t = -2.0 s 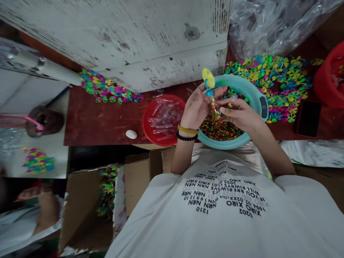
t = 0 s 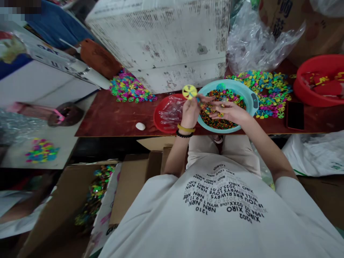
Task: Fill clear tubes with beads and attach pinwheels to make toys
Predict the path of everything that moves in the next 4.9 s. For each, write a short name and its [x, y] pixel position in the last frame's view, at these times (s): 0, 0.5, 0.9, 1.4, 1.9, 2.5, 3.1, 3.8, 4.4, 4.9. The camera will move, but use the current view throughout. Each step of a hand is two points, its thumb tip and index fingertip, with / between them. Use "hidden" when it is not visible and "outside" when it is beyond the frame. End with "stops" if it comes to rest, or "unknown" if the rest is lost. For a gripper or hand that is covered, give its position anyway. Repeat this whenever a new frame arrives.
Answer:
bead tube toy with yellow pinwheel: [193, 95] [138, 177] hidden hidden hidden hidden hidden hidden hidden hidden
clear bead-filled tube: [221, 107] [227, 106] [222, 106] [216, 107] [232, 97] [227, 99] [227, 103] [227, 98] [223, 97] [224, 104]
blue pinwheel with yellow cap: hidden hidden hidden hidden hidden [218, 99] [221, 96] [219, 82] [215, 90] [212, 95]
left hand: [193, 97]/[202, 101] [148, 160]/[151, 163] unknown
right hand: [215, 110]/[211, 105] [227, 110]/[225, 108] [213, 116]/[211, 118] [213, 109]/[213, 107] [232, 99]/[231, 96] [229, 100]/[224, 101] [227, 104]/[223, 105] [226, 91]/[223, 96] [222, 95]/[224, 99] [225, 97]/[220, 104]

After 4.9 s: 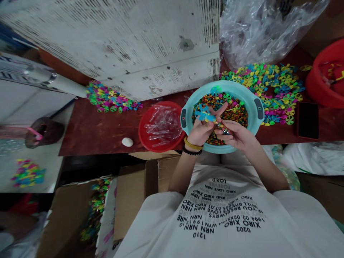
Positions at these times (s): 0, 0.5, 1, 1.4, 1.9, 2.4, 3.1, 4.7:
clear bead-filled tube: [223, 128] [226, 130] [228, 124] [230, 130] [232, 134] [234, 142] [239, 132] [197, 151]
blue pinwheel with yellow cap: [205, 115] [216, 110] [220, 110] [219, 110] [215, 116] [215, 130] [222, 125] [214, 131]
left hand: [216, 120]/[215, 115] [218, 126]/[204, 109] [220, 120]/[213, 113] [220, 119]/[215, 112] [221, 125]/[219, 122] [213, 141]/[220, 117] [221, 133]/[220, 129] [191, 172]/[186, 157]
right hand: [222, 122]/[217, 125] [227, 122]/[227, 122] [228, 122]/[229, 121] [231, 121]/[229, 123] [223, 127]/[224, 131] [224, 134]/[224, 139] [232, 123]/[238, 130] [191, 156]/[190, 153]

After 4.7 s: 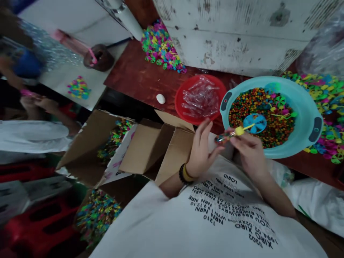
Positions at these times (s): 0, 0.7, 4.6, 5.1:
clear bead-filled tube: [225, 136] [163, 144] hidden hidden
blue pinwheel with yellow cap: [253, 125] [166, 137] hidden hidden
left hand: [220, 151]/[216, 136] [159, 138]/[152, 135] [244, 119]/[239, 123] [243, 128]/[243, 127]
right hand: [228, 137]/[229, 134] [187, 150]/[185, 153] [268, 132]/[263, 131] unknown

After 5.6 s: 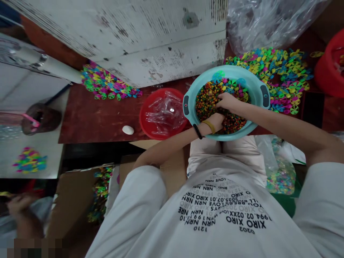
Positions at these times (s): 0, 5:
left hand: [221, 124]/[224, 124] [228, 88]/[228, 86]
right hand: [215, 108]/[215, 106] [209, 119]/[210, 118]

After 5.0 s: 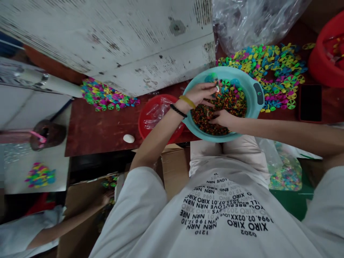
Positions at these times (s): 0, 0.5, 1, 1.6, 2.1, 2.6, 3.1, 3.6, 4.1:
clear bead-filled tube: [217, 88] [202, 94] [209, 105] [224, 105] [225, 103] [219, 103] [214, 107] [212, 102] [212, 108]
blue pinwheel with yellow cap: hidden hidden hidden [218, 83] [217, 89] [212, 86] [201, 86] [202, 81] [202, 90]
clear bead-filled tube: hidden [224, 102] [222, 106] hidden hidden hidden [228, 97] [221, 93] [222, 97]
left hand: [221, 90]/[221, 87] [204, 97]/[203, 95] [217, 111]/[215, 106] [217, 91]/[220, 91] [223, 95]/[224, 96] [215, 93]/[217, 97] [208, 91]/[210, 95] [204, 90]/[208, 95] [204, 95]/[211, 98]
right hand: [206, 122]/[207, 120] [222, 111]/[219, 107] [216, 112]/[214, 108] [220, 110]/[222, 110] [220, 109]/[222, 108] [216, 108]/[218, 109] [213, 107]/[212, 110] [209, 103]/[210, 102] [212, 106]/[211, 109]

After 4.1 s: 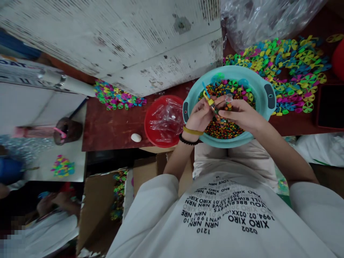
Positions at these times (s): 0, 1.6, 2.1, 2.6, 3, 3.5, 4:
clear bead-filled tube: [217, 113] [135, 168] hidden hidden hidden hidden hidden
blue pinwheel with yellow cap: [207, 94] [107, 183] hidden hidden hidden hidden hidden
clear bead-filled tube: [228, 102] [233, 122] [256, 116] [246, 100] [233, 112] [239, 117] [230, 116]
blue pinwheel with yellow cap: hidden hidden hidden [236, 92] [224, 106] [221, 90] [217, 89]
left hand: [209, 100]/[216, 102] [115, 178]/[112, 171] [196, 123]/[201, 114] [236, 96]/[238, 93] [227, 110]/[226, 108] [224, 111]/[229, 102] [219, 93]/[229, 92]
right hand: [216, 113]/[216, 114] [217, 129]/[220, 132] [242, 116]/[252, 115] [241, 103]/[239, 107] [233, 114]/[233, 119] [237, 109]/[233, 118] [230, 110]/[224, 118]

